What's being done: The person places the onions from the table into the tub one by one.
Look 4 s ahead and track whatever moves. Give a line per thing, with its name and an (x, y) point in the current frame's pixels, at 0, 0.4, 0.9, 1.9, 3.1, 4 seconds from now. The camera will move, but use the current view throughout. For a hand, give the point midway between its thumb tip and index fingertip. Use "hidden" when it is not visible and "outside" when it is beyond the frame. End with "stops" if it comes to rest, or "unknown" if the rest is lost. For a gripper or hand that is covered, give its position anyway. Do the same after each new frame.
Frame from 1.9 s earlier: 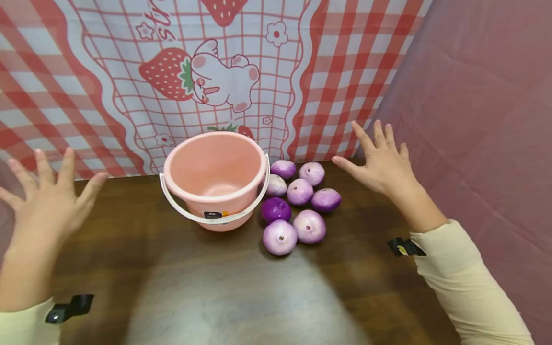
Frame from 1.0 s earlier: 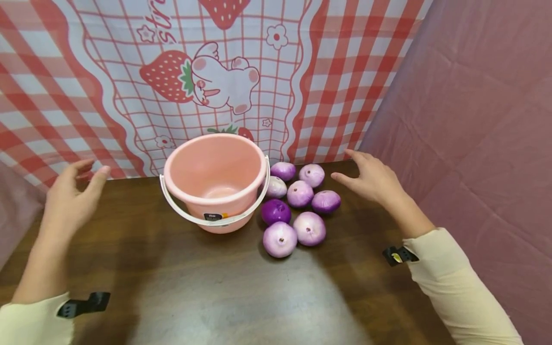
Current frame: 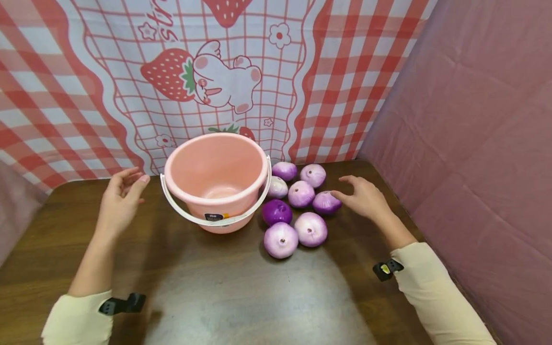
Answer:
purple and white onion: (327, 202) (327, 202) (327, 202) (327, 201) (330, 197) (326, 187)
left hand: (150, 173) (158, 174) (165, 177) (176, 178) (179, 181) (182, 183)
right hand: (341, 185) (339, 190) (337, 193) (332, 195) (337, 192) (332, 183)

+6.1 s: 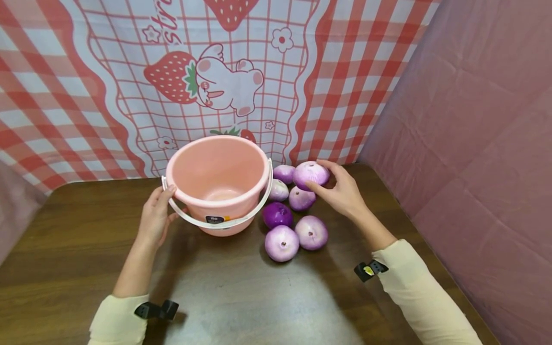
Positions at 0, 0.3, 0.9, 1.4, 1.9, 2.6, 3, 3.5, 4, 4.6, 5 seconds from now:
purple and white onion: (310, 175) (309, 173) (306, 167) (302, 163) (298, 160) (289, 157) (282, 156) (273, 156) (264, 157) (252, 160) (245, 160)
right hand: (317, 172) (314, 170) (312, 163) (308, 161) (304, 158) (294, 155) (287, 155) (278, 154) (270, 154) (258, 157) (249, 157)

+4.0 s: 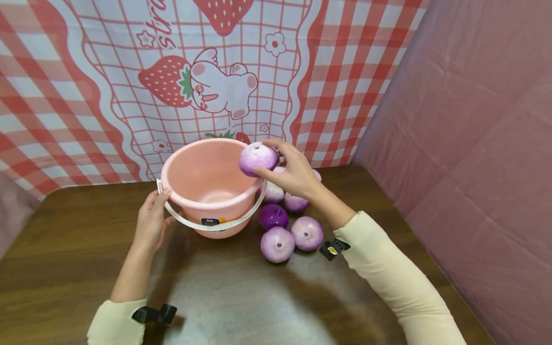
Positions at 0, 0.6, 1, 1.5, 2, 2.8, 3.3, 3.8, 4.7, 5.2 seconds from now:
purple and white onion: (259, 159) (247, 162) (239, 162) (231, 162) (225, 162) (220, 163) (220, 178) (233, 193) stops
right hand: (264, 156) (252, 158) (244, 159) (235, 158) (229, 157) (223, 159) (221, 165) (223, 164) (245, 152) (266, 153)

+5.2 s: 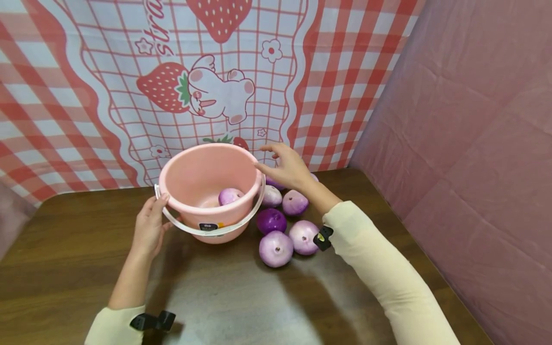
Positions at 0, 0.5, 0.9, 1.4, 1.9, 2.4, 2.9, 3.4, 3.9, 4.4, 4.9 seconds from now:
right hand: (263, 157) (280, 160) (293, 164) (307, 168) (311, 174) (315, 178) (316, 180) stops

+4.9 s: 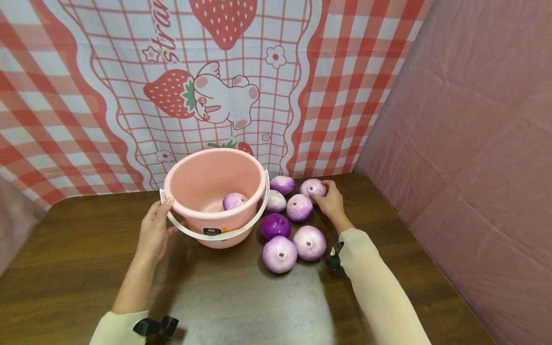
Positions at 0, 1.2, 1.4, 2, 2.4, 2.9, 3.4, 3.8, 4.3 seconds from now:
pale purple onion: (313, 189) (323, 182) (324, 180) (323, 173) (322, 172) (320, 170) (317, 168) (313, 166) (308, 164)
right hand: (322, 187) (334, 179) (335, 177) (334, 170) (333, 168) (330, 167) (327, 165) (324, 162) (320, 159)

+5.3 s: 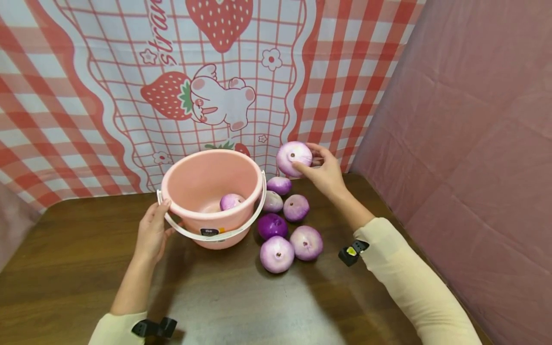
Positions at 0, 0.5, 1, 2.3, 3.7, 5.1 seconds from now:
pale purple onion: (294, 159) (288, 157) (281, 156) (266, 154) (248, 155) (232, 161)
right hand: (304, 154) (299, 151) (292, 150) (278, 149) (259, 150) (242, 156)

